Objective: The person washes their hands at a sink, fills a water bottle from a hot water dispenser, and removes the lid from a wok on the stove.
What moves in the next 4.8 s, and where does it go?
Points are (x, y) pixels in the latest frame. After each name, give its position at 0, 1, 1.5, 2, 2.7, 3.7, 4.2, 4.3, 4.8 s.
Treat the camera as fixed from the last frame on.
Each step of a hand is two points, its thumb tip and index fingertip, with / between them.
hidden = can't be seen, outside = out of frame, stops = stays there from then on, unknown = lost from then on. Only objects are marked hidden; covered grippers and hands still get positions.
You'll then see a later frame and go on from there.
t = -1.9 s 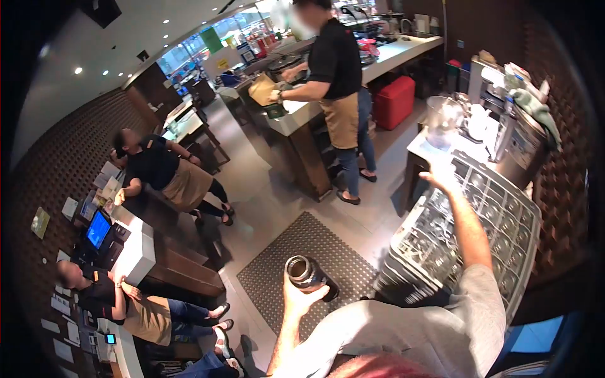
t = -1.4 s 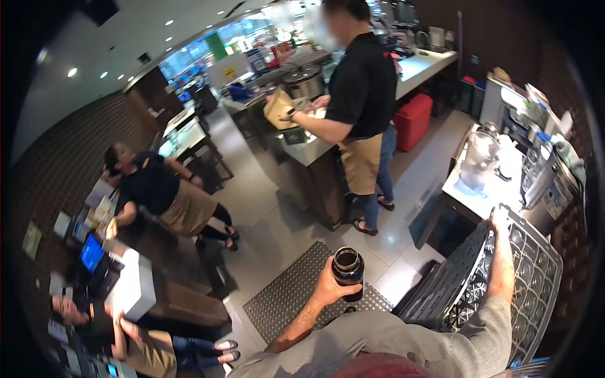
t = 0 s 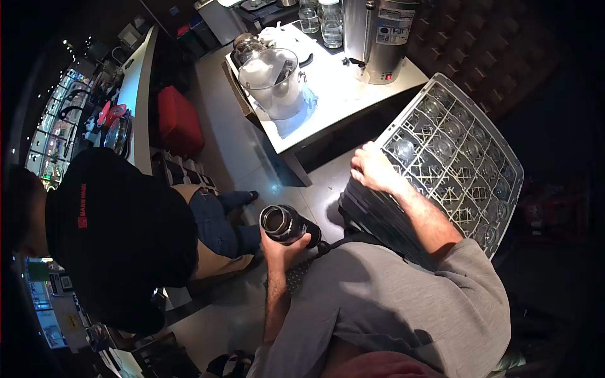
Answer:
black water bottle: (289, 227) (361, 91) (370, 99) (369, 94) (365, 81) (366, 84) (368, 84) (368, 86) (365, 81)
stack of grey glass racks: (450, 165) (424, 72) stops
clear plastic measuring cup: (346, 85) (346, 85) (353, 77) (335, 78) (324, 72) stops
left hand: (308, 235)/(283, 215) (325, 105)/(319, 101) (350, 87)/(342, 85) (337, 90)/(332, 94) (353, 81)/(352, 61) (353, 86)/(351, 80) (354, 87)/(354, 82) (355, 89)/(354, 83) (356, 82)/(357, 77)
right hand: (353, 172)/(359, 168) (340, 100)/(380, 88) (357, 112)/(383, 102) (361, 108)/(382, 96) (354, 93)/(373, 81) (357, 95)/(374, 81) (355, 96)/(376, 82) (356, 97)/(377, 83) (357, 92)/(373, 80)

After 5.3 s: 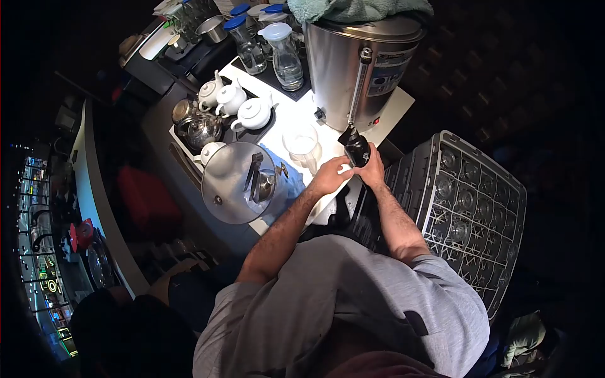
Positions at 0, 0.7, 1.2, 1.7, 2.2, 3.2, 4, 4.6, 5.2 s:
left hand: (353, 173)/(349, 160) (351, 195)/(348, 195) (351, 194)/(350, 190) (350, 193)/(349, 189) (342, 146)/(336, 141) (339, 139)/(339, 144) stops

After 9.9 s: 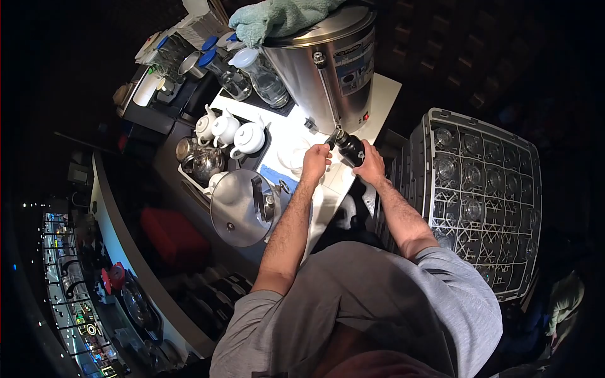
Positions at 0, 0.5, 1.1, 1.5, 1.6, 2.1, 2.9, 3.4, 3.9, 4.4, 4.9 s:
black water bottle: (351, 149) (351, 149) (355, 152) (359, 156) (359, 158) (379, 208) (486, 353) (502, 364) (540, 324) (564, 274) (575, 232)
clear plastic measuring cup: (292, 154) (292, 154) (292, 154) (299, 158) (298, 155) (338, 150) hidden hidden hidden hidden hidden
left hand: (327, 145)/(330, 152) (327, 145)/(330, 152) (322, 145)/(319, 148) (322, 169)/(298, 171) (315, 165)/(294, 169) (335, 164)/(325, 158) (452, 315)/(465, 288) (488, 377)/(509, 355) (531, 338)/(545, 314) (561, 286)/(566, 267) (575, 237)/(574, 226)
right hand: (356, 171)/(363, 140) (357, 170)/(362, 141) (358, 172)/(367, 145) (354, 177)/(372, 151) (353, 178)/(372, 153) (356, 234)/(398, 200) (457, 362)/(501, 348) (492, 371)/(515, 363) (531, 334)/(549, 320) (539, 298)/(546, 290) (560, 236)/(563, 226)

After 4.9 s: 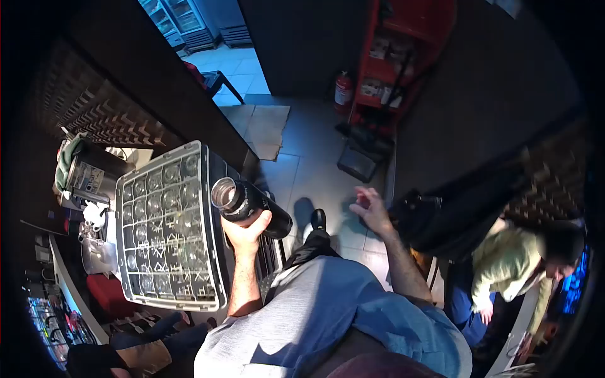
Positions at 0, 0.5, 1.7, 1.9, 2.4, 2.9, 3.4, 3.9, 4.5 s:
black water bottle: (250, 207) (257, 79) (208, 22) (202, 20) (193, 14) (190, 11) (171, 19) (157, 24) (136, 34)
left hand: (269, 213)/(247, 197) (274, 80)/(251, 75) (216, 19)/(204, 22) (210, 16)/(199, 20) (199, 11)/(191, 14) (194, 8)/(189, 11) (175, 16)/(169, 20) (160, 21)/(154, 25) (139, 32)/(135, 35)
right hand: (351, 209)/(355, 190) (387, 187)/(388, 185) (300, 57)/(304, 58) (294, 48)/(296, 49) (262, 35)/(265, 36) (243, 33)/(245, 34) (240, 23)/(242, 24) (187, 26)/(188, 27) (185, 31)/(187, 30)

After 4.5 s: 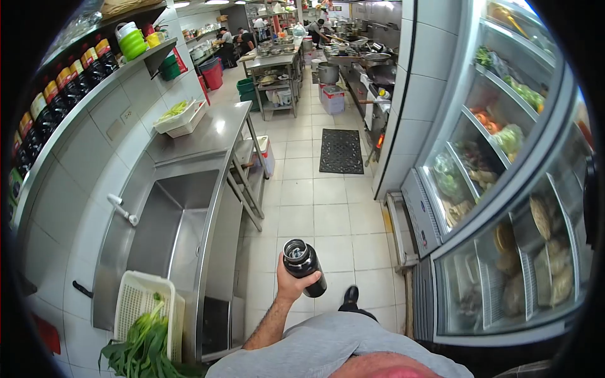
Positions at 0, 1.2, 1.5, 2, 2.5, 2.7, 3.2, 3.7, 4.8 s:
black water bottle: (303, 266) (286, 89) (283, 76) (283, 62) (298, 50) (299, 47) (301, 44) (305, 38) (311, 36)
left hand: (319, 273)/(300, 253) (293, 89)/(284, 87) (288, 76)/(280, 75) (287, 63)/(281, 62) (302, 49)/(298, 47) (303, 45)/(298, 44) (293, 45)/(291, 43) (294, 42)/(292, 41) (288, 37)/(286, 36)
right hand: (403, 343)/(405, 347) (365, 186)/(366, 186) (350, 141)/(354, 142) (295, 70)/(295, 68) (299, 54)/(300, 52) (301, 51)/(300, 49) (299, 47)/(301, 45) (303, 41)/(305, 39) (308, 38)/(312, 36)

